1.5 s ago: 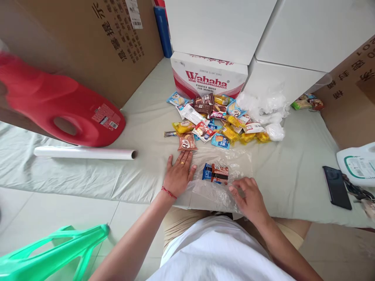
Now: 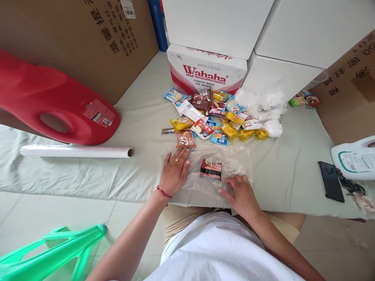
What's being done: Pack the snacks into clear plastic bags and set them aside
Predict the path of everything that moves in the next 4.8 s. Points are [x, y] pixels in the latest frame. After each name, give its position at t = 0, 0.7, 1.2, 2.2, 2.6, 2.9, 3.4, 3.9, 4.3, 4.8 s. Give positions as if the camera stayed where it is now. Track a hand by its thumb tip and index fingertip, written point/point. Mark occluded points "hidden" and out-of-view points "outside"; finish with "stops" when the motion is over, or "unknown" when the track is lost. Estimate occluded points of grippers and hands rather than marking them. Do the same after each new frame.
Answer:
clear plastic sheet: [220, 176] [206, 169] [209, 167] [211, 167] [221, 173] [222, 175] [221, 173] [213, 172] [209, 176] [212, 174]
left hand: [189, 162]/[190, 151] [181, 160]/[186, 158] [166, 166]/[170, 161] [205, 211]/[219, 208] [209, 175]/[216, 170] [211, 174]/[217, 168] [211, 175]/[216, 170] [205, 171]/[209, 163] [205, 166]/[207, 169] [188, 164]/[191, 160]
right hand: [222, 189]/[224, 186] [221, 171]/[215, 173] [212, 157]/[209, 158] [211, 158]/[210, 160] [218, 147]/[216, 148] [217, 155]/[215, 144] [215, 157]/[213, 159] [216, 160]/[208, 158] [210, 171]/[202, 160] [213, 178]/[199, 172]

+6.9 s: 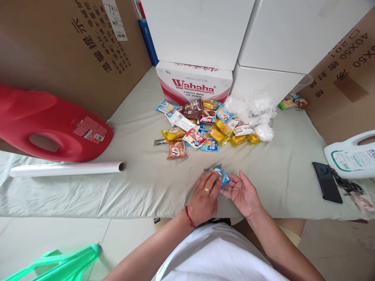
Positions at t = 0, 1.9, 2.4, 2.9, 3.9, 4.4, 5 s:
stack of red-black and blue snack packets: [219, 176] [296, 105] stops
clear plastic sheet: [219, 176] [296, 105] stops
clear plastic sheet: hidden [263, 117] [254, 121] [216, 159] [217, 163] [219, 162] [226, 170]
right hand: [235, 173]/[226, 177] [270, 111]/[269, 111] [258, 117]/[261, 120] [218, 162]/[219, 159] [232, 164]/[233, 164] [236, 158]/[230, 159] [239, 165]/[238, 163]

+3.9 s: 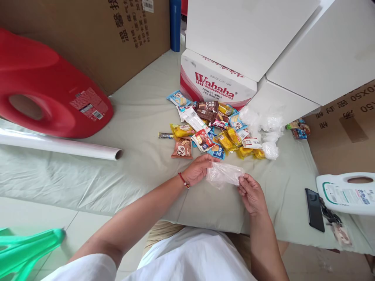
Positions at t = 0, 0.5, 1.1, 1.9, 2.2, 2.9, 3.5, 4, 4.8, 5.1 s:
clear plastic sheet: [224, 174] [226, 173] [231, 183] [236, 185] [233, 185] [230, 178] [236, 176] [233, 181] hidden hidden
left hand: [216, 167]/[212, 164] [220, 173]/[216, 174] [219, 172]/[218, 170] [219, 173]/[213, 170] [220, 168]/[211, 167] [212, 172]/[206, 169] [213, 159]/[207, 161] [219, 171]/[223, 172] [214, 164]/[214, 164] [216, 167]/[214, 166]
right hand: [239, 178]/[238, 178] [246, 173]/[236, 171] [247, 181]/[245, 179] [261, 185]/[261, 186] [259, 185]/[258, 187] [255, 176]/[256, 178] [265, 181]/[264, 180] [235, 184]/[229, 182] [268, 256]/[269, 263] unknown

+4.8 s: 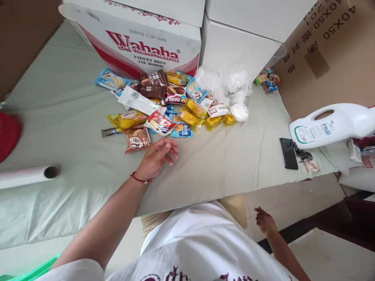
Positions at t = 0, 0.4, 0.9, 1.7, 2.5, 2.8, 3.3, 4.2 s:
clear plastic sheet: hidden hidden hidden [234, 94] [184, 148] [184, 144] [178, 148] [188, 160]
left hand: [172, 145]/[177, 146] [177, 148]/[179, 148] [162, 154]/[150, 157] [160, 151]/[160, 150] [175, 145]/[173, 146] [162, 138]/[162, 143] [162, 139]/[161, 143] [172, 155]/[175, 155]

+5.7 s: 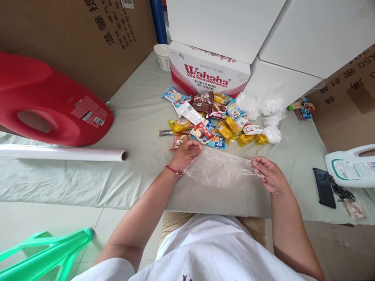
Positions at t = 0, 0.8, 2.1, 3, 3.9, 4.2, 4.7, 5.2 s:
clear plastic sheet: [220, 168] [225, 170] [216, 174] [218, 176] [209, 164] [208, 166] [207, 166] [226, 174]
left hand: [206, 148]/[201, 148] [209, 149]/[202, 152] [188, 151]/[186, 157] [192, 189]/[202, 193] [202, 187]/[216, 178] [203, 187]/[218, 178] [203, 188]/[216, 178] [207, 186]/[216, 173]
right hand: [252, 163]/[253, 163] [209, 180]/[207, 175] [250, 165]/[250, 167] [246, 160]/[249, 161] [224, 163]/[220, 142] [224, 154]/[219, 152] [219, 154]/[216, 154] [264, 186]/[259, 190]

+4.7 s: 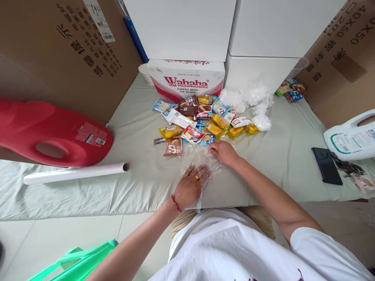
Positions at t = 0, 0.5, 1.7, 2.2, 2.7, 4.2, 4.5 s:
clear plastic sheet: [202, 164] [221, 168] [224, 172] [219, 178] stops
dark brown snack packet: [189, 103] [189, 103] [189, 103] [189, 103] [189, 103] [182, 105] [182, 107]
left hand: [201, 185]/[211, 174] [203, 182]/[210, 168] [198, 163]/[200, 157] [198, 165]/[198, 152] stops
right hand: [211, 151]/[209, 151] [257, 173]/[253, 178] [199, 200]/[193, 182] [218, 140]/[214, 134] [210, 131]/[207, 128] [190, 107]/[184, 101] [182, 107]/[189, 99]

